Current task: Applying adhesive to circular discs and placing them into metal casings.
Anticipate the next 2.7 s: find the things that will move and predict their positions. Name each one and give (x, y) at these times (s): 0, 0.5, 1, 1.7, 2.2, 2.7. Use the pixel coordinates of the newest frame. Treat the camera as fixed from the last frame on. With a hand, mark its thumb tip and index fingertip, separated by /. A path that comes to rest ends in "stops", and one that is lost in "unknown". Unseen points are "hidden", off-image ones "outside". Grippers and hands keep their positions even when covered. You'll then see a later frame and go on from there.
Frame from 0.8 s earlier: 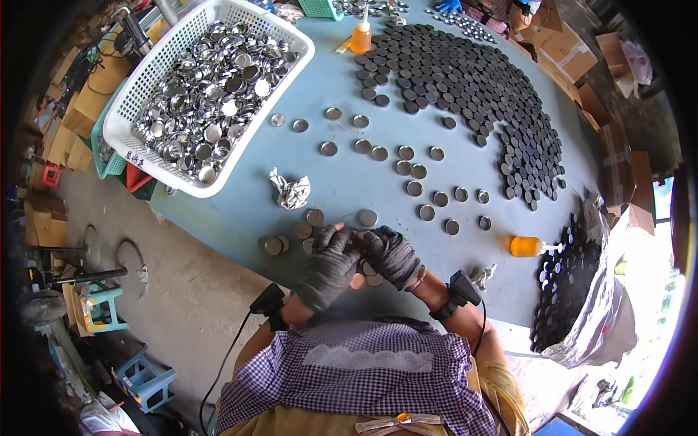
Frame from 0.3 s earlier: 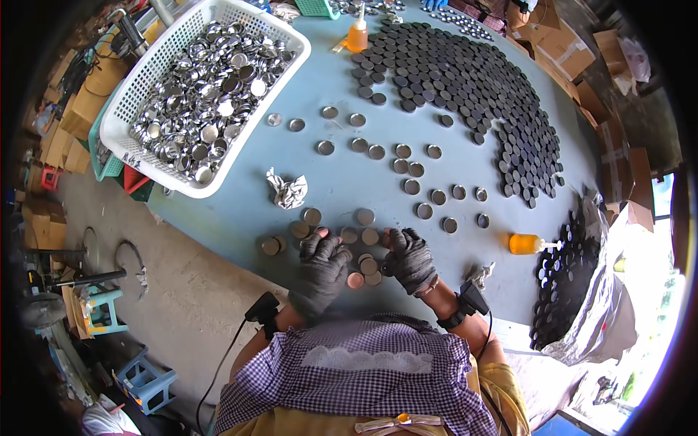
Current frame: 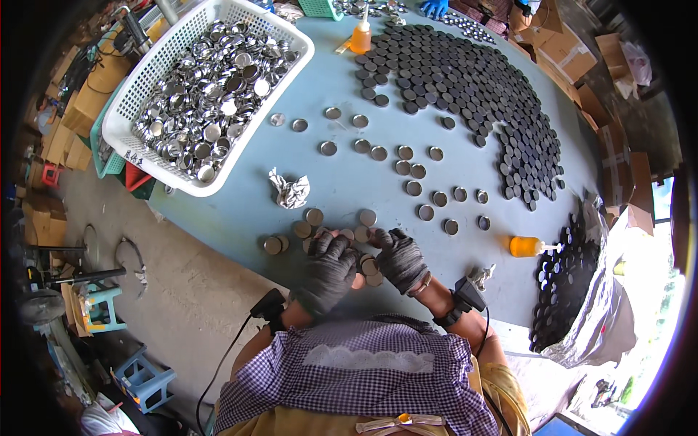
bunch of round metal casings: (356, 234) (356, 230) (349, 234) (348, 230) (336, 257) (370, 177)
left hand: (353, 266)/(354, 253) (346, 264)/(346, 245) (338, 263)/(337, 249) (330, 264)/(332, 252) (305, 250)/(301, 241) (306, 248)/(306, 239)
right hand: (380, 256)/(376, 230) (375, 251)/(373, 226) (363, 250)/(357, 220) (352, 239)/(345, 217) (343, 263)/(331, 249) (374, 184)/(369, 176)

